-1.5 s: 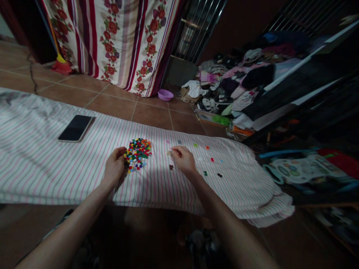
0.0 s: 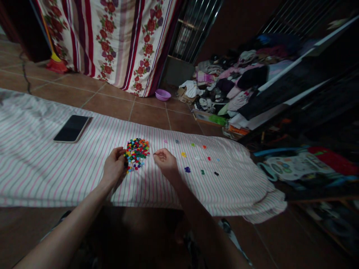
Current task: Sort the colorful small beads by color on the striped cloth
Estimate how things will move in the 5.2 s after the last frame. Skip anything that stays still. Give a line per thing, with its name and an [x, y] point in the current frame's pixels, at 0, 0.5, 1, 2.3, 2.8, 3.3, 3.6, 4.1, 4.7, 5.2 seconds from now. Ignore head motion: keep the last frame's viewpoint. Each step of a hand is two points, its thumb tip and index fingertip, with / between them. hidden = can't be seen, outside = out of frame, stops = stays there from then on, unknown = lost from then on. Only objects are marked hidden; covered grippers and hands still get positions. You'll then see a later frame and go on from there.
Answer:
brown bead: [154, 154] [170, 163] [169, 165] [170, 164] [170, 164] [170, 164] [170, 164] [170, 164] hidden hidden
left hand: [125, 156]/[124, 149] [124, 157]/[124, 149] [123, 157]/[123, 150] [122, 150]/[127, 148] [105, 143]/[117, 145] [115, 162]/[114, 158] [124, 178]/[120, 163] [125, 170]/[126, 162] [123, 170]/[124, 171] [119, 168]/[120, 166]
right hand: [154, 155]/[155, 155] [174, 163]/[170, 163] [174, 165]/[168, 165] [147, 174]/[143, 172] [131, 175]/[125, 172] [136, 165]/[132, 165] [135, 166]/[131, 166] [133, 167]/[129, 163] [130, 168]/[129, 166] [137, 167]/[136, 164]

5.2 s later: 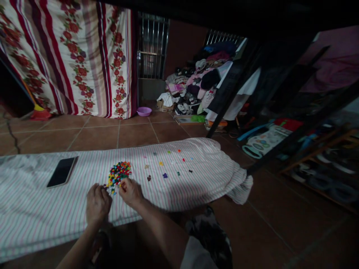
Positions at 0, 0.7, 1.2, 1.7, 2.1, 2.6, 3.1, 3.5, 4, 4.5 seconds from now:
yellow bead: [119, 184] [166, 163] [164, 164] [163, 163] hidden hidden hidden hidden hidden hidden
red bead: hidden hidden hidden hidden hidden hidden [129, 173] [130, 170] [139, 167] [173, 159]
right hand: [121, 187]/[120, 185] [167, 165]/[164, 164] [166, 165]/[163, 165] [166, 164]/[162, 163] [149, 166]/[145, 167] [133, 172]/[129, 173] [132, 173]/[130, 173] [132, 172]/[130, 172] [140, 168]/[139, 169] [176, 160]/[172, 159]

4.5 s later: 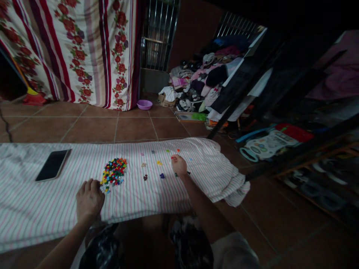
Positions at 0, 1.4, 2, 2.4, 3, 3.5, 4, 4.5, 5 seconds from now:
red bead: [172, 158] [182, 159] hidden hidden hidden hidden hidden hidden hidden
light blue bead: hidden hidden hidden hidden [122, 179] [128, 173] [164, 160] [193, 157] [189, 159]
right hand: [174, 160]/[171, 158] [184, 163]/[181, 159] [179, 159]/[176, 155] [143, 167]/[138, 166] [124, 181]/[119, 180] [130, 176]/[127, 174] [166, 163]/[162, 161] [194, 160]/[191, 158] [190, 161]/[186, 159]

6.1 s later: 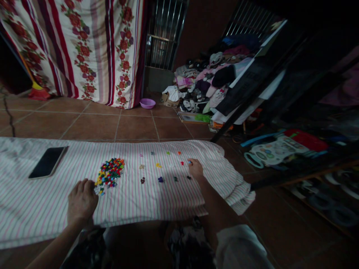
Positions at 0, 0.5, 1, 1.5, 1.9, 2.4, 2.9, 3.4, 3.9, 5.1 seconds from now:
gray bead: hidden hidden hidden hidden hidden hidden hidden hidden [119, 184] [124, 176]
right hand: [191, 165]/[186, 161] [190, 164]/[187, 161] [191, 165]/[188, 162] [193, 164]/[189, 161] [196, 159]/[194, 158] [158, 177]/[153, 175] [120, 189]/[114, 186] [117, 186]/[116, 183] [119, 187]/[118, 184] [124, 179]/[122, 177]

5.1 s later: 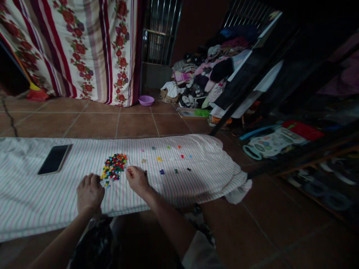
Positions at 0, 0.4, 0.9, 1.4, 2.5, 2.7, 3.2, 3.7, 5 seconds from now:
gray bead: [127, 170] [148, 151] [156, 148] [156, 148] hidden hidden hidden hidden hidden
dark bead: hidden hidden hidden hidden hidden hidden [115, 165] [127, 167] [196, 168]
right hand: [128, 172]/[126, 171] [149, 153]/[146, 151] [158, 150]/[155, 148] [158, 151]/[155, 149] [125, 166]/[121, 167] [120, 167]/[117, 167] [117, 168]/[114, 168] [130, 168]/[127, 166] [200, 170]/[194, 168]

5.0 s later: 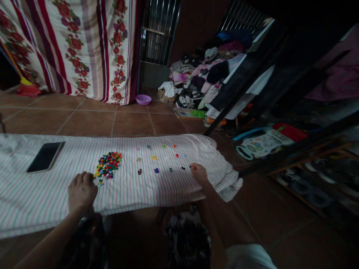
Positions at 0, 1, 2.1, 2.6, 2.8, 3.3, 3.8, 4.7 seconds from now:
gray bead: hidden hidden [119, 164] [119, 164] [120, 164] [121, 164] [134, 157] [152, 147]
right hand: [194, 168]/[189, 167] [176, 157]/[175, 157] [121, 167]/[117, 166] stops

